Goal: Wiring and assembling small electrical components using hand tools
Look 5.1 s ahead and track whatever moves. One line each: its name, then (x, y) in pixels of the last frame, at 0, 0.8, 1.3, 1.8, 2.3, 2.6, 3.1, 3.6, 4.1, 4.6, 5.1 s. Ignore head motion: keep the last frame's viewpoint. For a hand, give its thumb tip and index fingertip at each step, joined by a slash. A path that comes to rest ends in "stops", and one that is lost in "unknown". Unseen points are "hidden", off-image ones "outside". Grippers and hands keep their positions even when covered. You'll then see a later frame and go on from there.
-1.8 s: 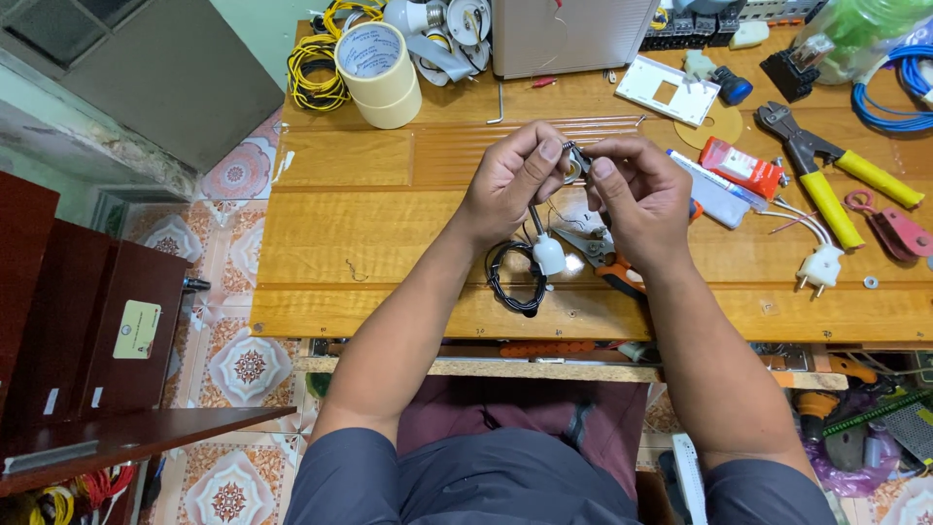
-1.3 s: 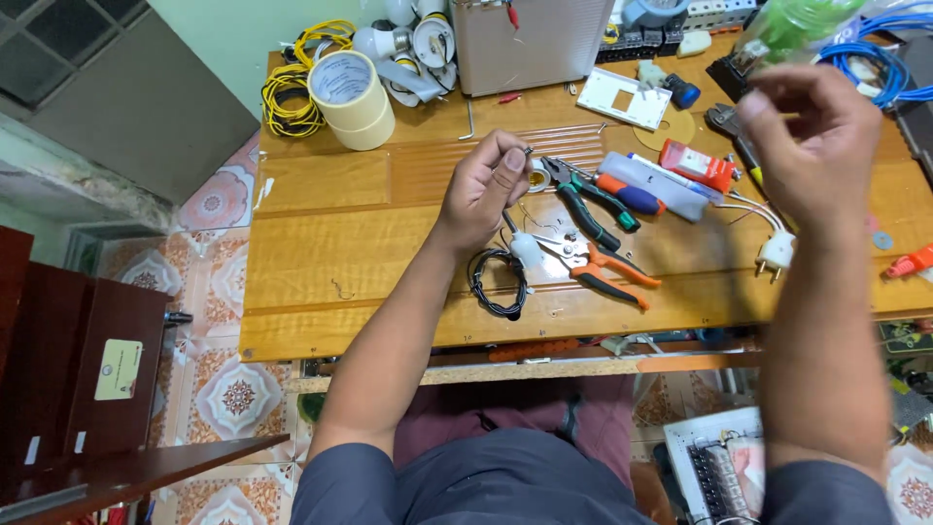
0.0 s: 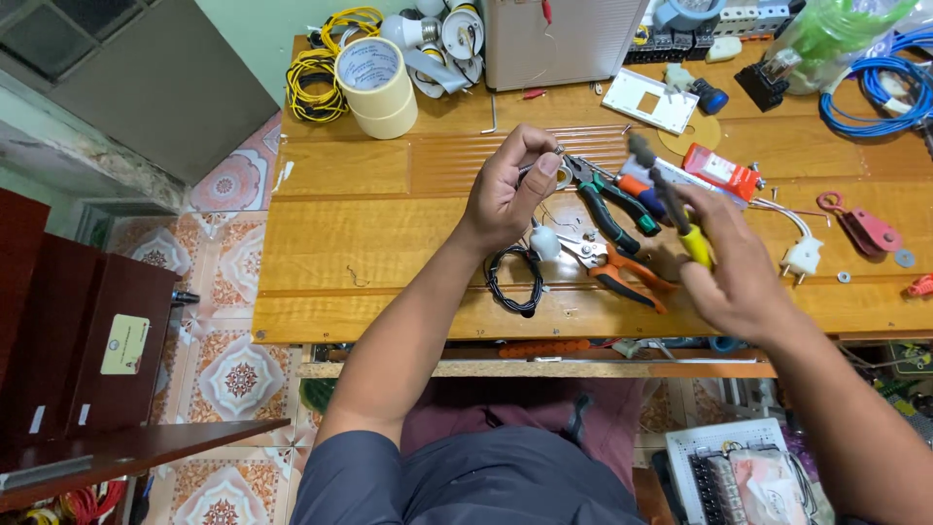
white lamp head with flexible metal neck: (544, 241) (546, 239) (549, 234) (537, 240) (524, 259) (525, 261) (524, 260) (509, 251) (509, 259) (523, 257) (533, 255)
yellow-handled crimping pliers: (678, 216) (619, 212) (623, 211) (622, 220) (623, 229) (627, 226) (621, 222) (618, 215) (749, 182) (762, 172) (772, 172)
right hand: (690, 259)/(673, 186) (639, 260)/(628, 188) (617, 256)/(624, 189) (609, 244)/(613, 204) (615, 251)/(626, 259) (616, 247)/(635, 285) (607, 257)/(628, 284) (611, 238)/(628, 269) (744, 230)/(790, 171) (752, 204)/(795, 152) (586, 184)/(594, 122)

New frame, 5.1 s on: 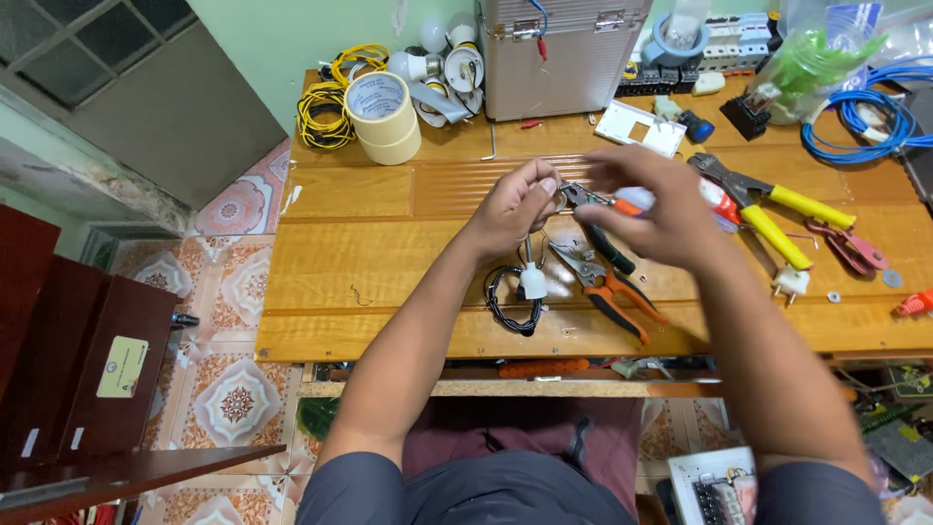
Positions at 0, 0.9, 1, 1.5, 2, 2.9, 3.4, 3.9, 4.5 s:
white lamp head with flexible metal neck: (532, 280) (535, 280) (533, 279) (538, 275) (542, 271) (536, 287) (536, 278) (526, 268) (532, 259)
orange and black handled snips: (604, 283) (604, 283) (604, 283) (604, 283) (604, 283) (604, 283) (604, 283) (599, 280) (660, 252)
left hand: (552, 182)/(565, 188) (551, 177)/(561, 182) (551, 177)/(561, 182) (553, 175)/(562, 179) (553, 176)/(561, 176) (557, 183)/(575, 189) (554, 179)/(565, 180) (537, 160)/(546, 156) (511, 145)/(529, 158)
right hand: (582, 211)/(587, 154) (556, 188)/(559, 184) (557, 188)/(558, 182) (569, 179)/(570, 173) (570, 175)/(572, 169) (570, 194)/(581, 185) (580, 178)/(580, 180) (588, 306)/(607, 260) (658, 267)/(631, 229)

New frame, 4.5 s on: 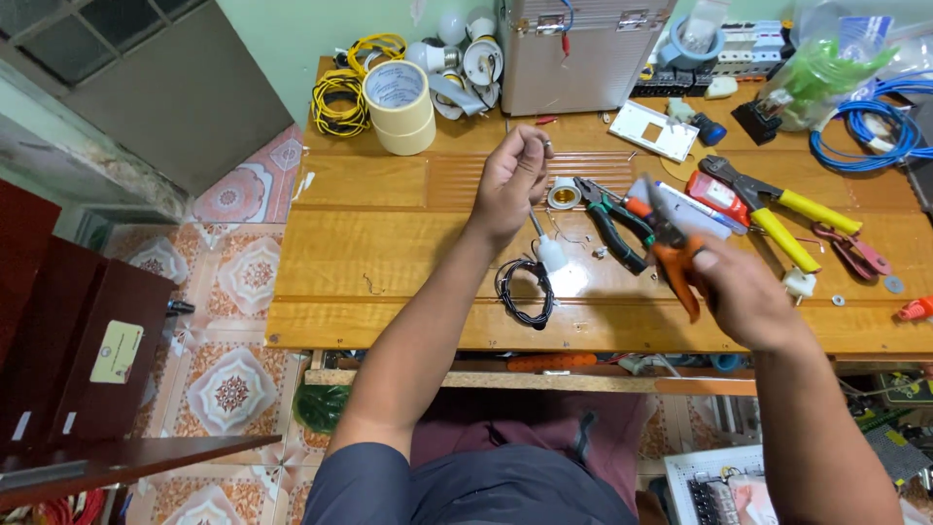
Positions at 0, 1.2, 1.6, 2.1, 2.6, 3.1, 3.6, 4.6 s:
white lamp head with flexible metal neck: (550, 252) (560, 242) (560, 246) (560, 243) stops
orange and black handled snips: (674, 251) (615, 190) (615, 190) (612, 188) (604, 192) (605, 204) (612, 188) (612, 193)
left hand: (535, 138)/(552, 151) (553, 154)/(567, 163) (555, 155)/(571, 166) (553, 153)/(569, 162) (553, 157)/(568, 166) (555, 155)/(569, 163) (548, 165)/(556, 171) (546, 158)/(560, 172)
right hand: (675, 264)/(647, 226) (619, 194)/(608, 148) (609, 192)/(603, 150) (610, 190)/(603, 147) (603, 196)/(598, 156) (586, 221)/(584, 179) (603, 196)/(604, 153) (610, 200)/(601, 155)

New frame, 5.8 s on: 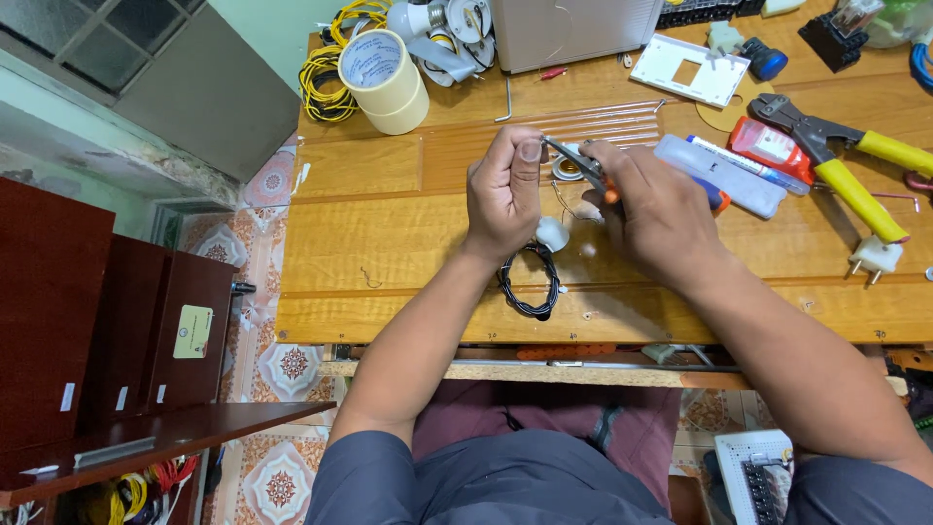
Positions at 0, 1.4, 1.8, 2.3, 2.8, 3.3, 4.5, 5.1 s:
white lamp head with flexible metal neck: (551, 233) (549, 226) (557, 222) (558, 212) (588, 223) (575, 226) (574, 271) (567, 269)
orange and black handled snips: (602, 182) (616, 172) (609, 204) (608, 245) stops
left hand: (523, 141)/(546, 156) (501, 124)/(525, 137) (510, 125)/(524, 118) (571, 158)/(576, 146) (588, 196)/(601, 191) (590, 180)/(602, 174) (578, 148)/(596, 165) (582, 151)/(585, 156)
right hand: (589, 195)/(591, 146) (605, 191)/(603, 145) (611, 228)/(612, 188) (607, 179)/(610, 132) (596, 196)/(599, 185) (605, 181)/(604, 174) (600, 144)/(603, 155) (596, 156)/(599, 145)

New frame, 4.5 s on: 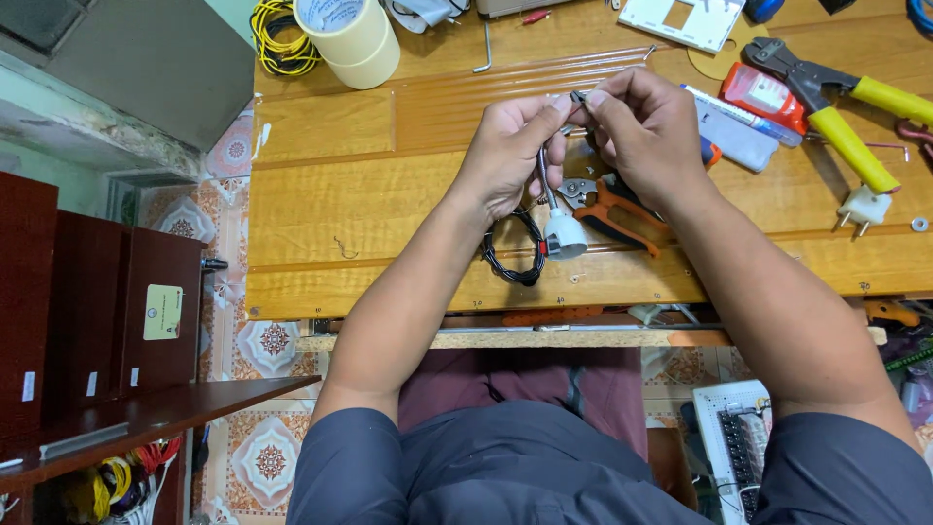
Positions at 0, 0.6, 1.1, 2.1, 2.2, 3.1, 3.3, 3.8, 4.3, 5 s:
white lamp head with flexible metal neck: (563, 233) (556, 232) (528, 227) (562, 116) (558, 119) (648, 75) (635, 83) (642, 85) (674, 66) (678, 59)
left hand: (567, 99)/(585, 118) (571, 101)/(574, 108) (564, 91)/(578, 96) (474, 60)/(491, 51) (476, 62)/(494, 52) (527, 91)/(528, 69) (569, 122)/(576, 92) (572, 120)/(575, 107) (543, 94)/(545, 88) (513, 76)/(523, 74)
right hand: (590, 94)/(594, 107) (586, 107)/(589, 95) (588, 108)/(584, 97) (595, 124)/(613, 96) (577, 139)/(598, 110) (640, 93)/(672, 66) (636, 101)/(660, 76) (619, 101)/(648, 75) (640, 82)/(672, 53) (651, 73)/(666, 59)

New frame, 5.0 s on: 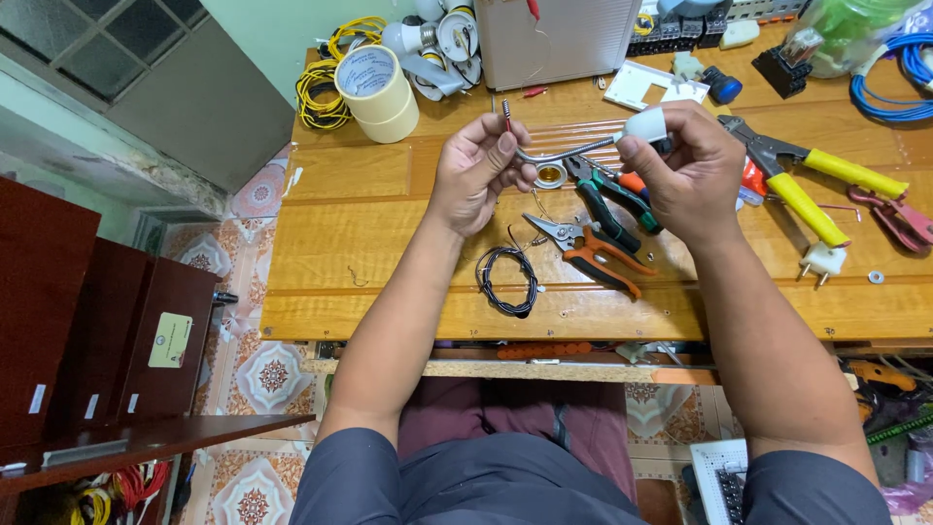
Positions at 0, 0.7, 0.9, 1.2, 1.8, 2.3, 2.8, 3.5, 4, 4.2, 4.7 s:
white lamp head with flexible metal neck: (644, 127) (637, 135) (649, 129) (665, 120) (656, 122) (665, 114) (666, 114) (688, 105) (701, 97) stops
left hand: (510, 134)/(519, 134) (498, 134)/(504, 144) (515, 147)/(512, 126) (559, 187)/(564, 153) (559, 170)/(541, 155) (549, 149)/(534, 142) (555, 156)/(533, 155) (548, 163)/(543, 164) (537, 154)/(531, 165) (539, 154)/(536, 157) (532, 140)/(531, 143)
right hand: (623, 137)/(636, 126) (613, 146)/(626, 136) (625, 139)/(636, 139) (638, 127)/(652, 136) (634, 130)/(646, 128) (649, 114)/(660, 114) (650, 116)/(661, 114) (663, 107)/(678, 104) (678, 100)/(690, 95) (677, 99)/(693, 96) (680, 95)/(696, 101)

